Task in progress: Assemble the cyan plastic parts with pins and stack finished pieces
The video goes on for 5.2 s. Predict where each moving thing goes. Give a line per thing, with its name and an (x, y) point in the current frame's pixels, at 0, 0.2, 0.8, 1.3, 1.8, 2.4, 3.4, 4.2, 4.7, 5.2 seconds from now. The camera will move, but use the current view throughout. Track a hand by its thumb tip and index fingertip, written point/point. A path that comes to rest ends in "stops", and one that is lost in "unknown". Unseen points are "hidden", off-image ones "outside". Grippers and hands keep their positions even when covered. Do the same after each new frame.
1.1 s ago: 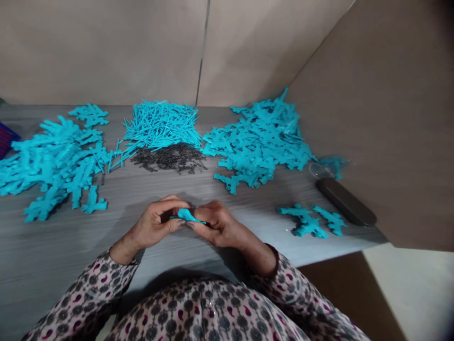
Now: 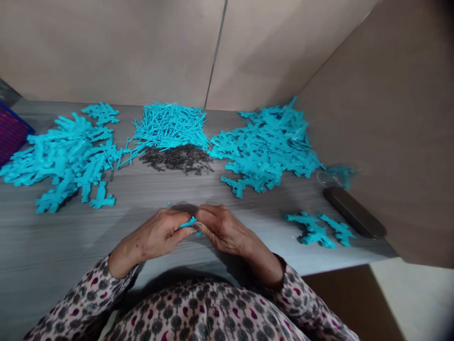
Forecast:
cyan plastic toy gun assembly: (190, 224) (193, 225) (198, 221) (200, 238) (191, 207) (188, 211) (190, 210) (197, 223) (196, 202) (200, 209)
left hand: (195, 227)/(184, 238) (196, 227)/(185, 239) (195, 223)/(189, 238) (196, 224)/(187, 248) (188, 204)/(188, 220) (192, 211)/(189, 211) (191, 199)/(189, 202) (193, 215)/(196, 206) (185, 201)/(183, 199) (193, 219)/(196, 215)
right hand: (196, 225)/(202, 233) (196, 225)/(203, 234) (198, 227)/(199, 229) (198, 230)/(203, 239) (198, 222)/(201, 220) (194, 220)/(211, 228) (187, 214)/(185, 206) (195, 214)/(189, 222) (198, 214)/(194, 196) (197, 213)/(198, 210)

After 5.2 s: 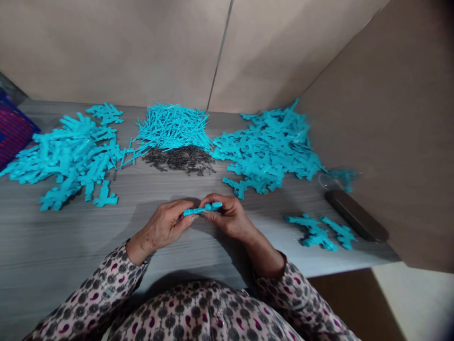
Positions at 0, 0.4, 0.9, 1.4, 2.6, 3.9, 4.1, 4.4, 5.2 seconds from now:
cyan plastic toy gun assembly: (203, 208) (203, 210) (206, 208) (202, 213) (206, 213) (197, 210) (197, 208) (195, 206) (204, 219)
left hand: (196, 218)/(198, 214) (194, 217)/(195, 224) (196, 217)/(201, 219) (191, 214)/(188, 226) (192, 214)/(197, 213) (188, 205)/(192, 204) (189, 204)/(193, 202) (190, 202)/(190, 199) (197, 210)/(198, 206)
right hand: (200, 213)/(200, 210) (199, 213)/(198, 213) (201, 212)/(201, 213) (196, 219)/(197, 215) (201, 214)/(198, 215) (206, 209)/(195, 206) (197, 204)/(192, 201) (205, 211)/(201, 202) (195, 218)/(199, 226)

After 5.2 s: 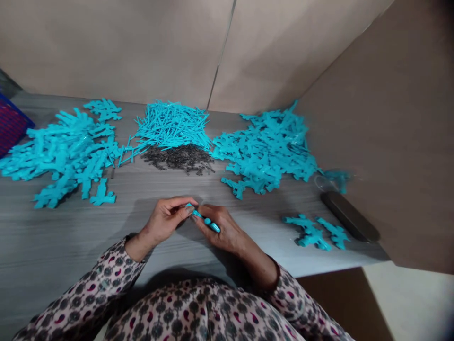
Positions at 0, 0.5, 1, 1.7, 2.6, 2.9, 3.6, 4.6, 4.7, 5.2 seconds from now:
cyan plastic toy gun assembly: (203, 219) (206, 218) (208, 222) (208, 220) (204, 227) (208, 227) (208, 231) (208, 223) (206, 223) (199, 213)
left hand: (196, 209)/(198, 205) (195, 207)/(198, 205) (197, 210)/(205, 204) (195, 207)/(200, 205) (196, 204)/(182, 231) (199, 207)/(188, 237) (201, 207)/(188, 234) (193, 216)/(195, 212) (194, 217)/(195, 212) (189, 210)/(190, 205)
right hand: (194, 218)/(198, 226) (197, 218)/(192, 216) (199, 221)/(196, 225) (200, 219)/(195, 221) (191, 227)/(204, 240) (193, 229)/(202, 242) (194, 230)/(203, 242) (198, 223)/(201, 230) (197, 223)/(198, 228) (200, 218)/(193, 211)

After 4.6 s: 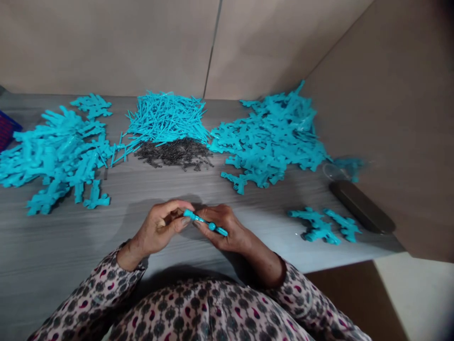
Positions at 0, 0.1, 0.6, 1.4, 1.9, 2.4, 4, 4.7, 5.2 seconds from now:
cyan plastic toy gun assembly: (206, 224) (204, 223) (196, 213) (200, 218) (202, 218) (191, 204) (193, 220) hidden hidden
left hand: (189, 218)/(193, 212) (190, 218)/(193, 211) (185, 211)/(186, 205) (189, 218)/(191, 216) (194, 221)/(192, 220) (181, 207)/(182, 205) (177, 212)/(187, 212) (198, 195)/(204, 190) (208, 201)/(207, 205)
right hand: (195, 224)/(199, 232) (194, 224)/(196, 229) (198, 219)/(190, 211) (194, 220)/(196, 219) (195, 223)/(197, 223) (202, 213)/(201, 203) (204, 199)/(197, 199) unknown

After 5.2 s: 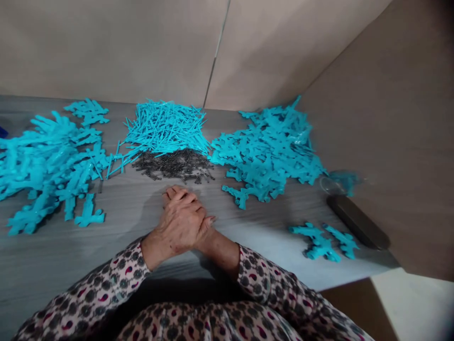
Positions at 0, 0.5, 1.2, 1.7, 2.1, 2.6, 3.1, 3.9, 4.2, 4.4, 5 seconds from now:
cyan plastic toy gun assembly: hidden hidden (195, 244) (289, 249) (310, 246) stops
small dark metal spring: hidden hidden hidden hidden hidden hidden hidden hidden hidden (207, 166) (188, 176)
left hand: (209, 218)/(207, 221) (192, 211)/(202, 207) (171, 206)/(174, 206) (173, 207)/(175, 207) (172, 206)/(175, 207) (173, 207)/(178, 208) (164, 201)/(170, 200) (168, 204)/(173, 204) (168, 201)/(173, 201) (167, 195)/(171, 191) (180, 181)/(182, 182)

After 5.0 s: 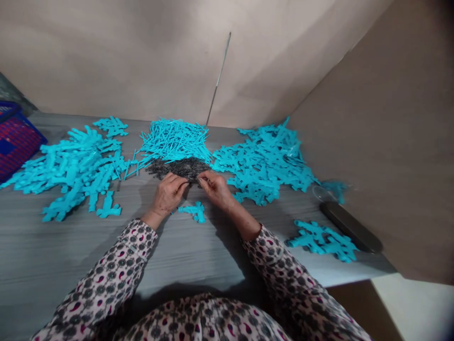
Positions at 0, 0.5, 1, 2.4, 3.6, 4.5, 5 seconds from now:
small dark metal spring: (194, 179) (192, 180) (190, 180) (189, 181) (174, 174) (178, 173) (187, 180)
thin cyan plastic pin: hidden hidden hidden hidden hidden (204, 140) (206, 172)
left hand: (187, 183)/(189, 184) (186, 181)/(187, 185) (184, 180)/(186, 184) (185, 182)/(187, 187) (172, 174)/(175, 177) (177, 175)/(179, 177) (184, 182)/(187, 183)
right hand: (199, 180)/(198, 184) (198, 182)/(196, 183) (197, 180)/(195, 180) (196, 182)/(198, 178) (201, 173)/(197, 170) (206, 143)/(204, 144) (216, 168)/(219, 169)

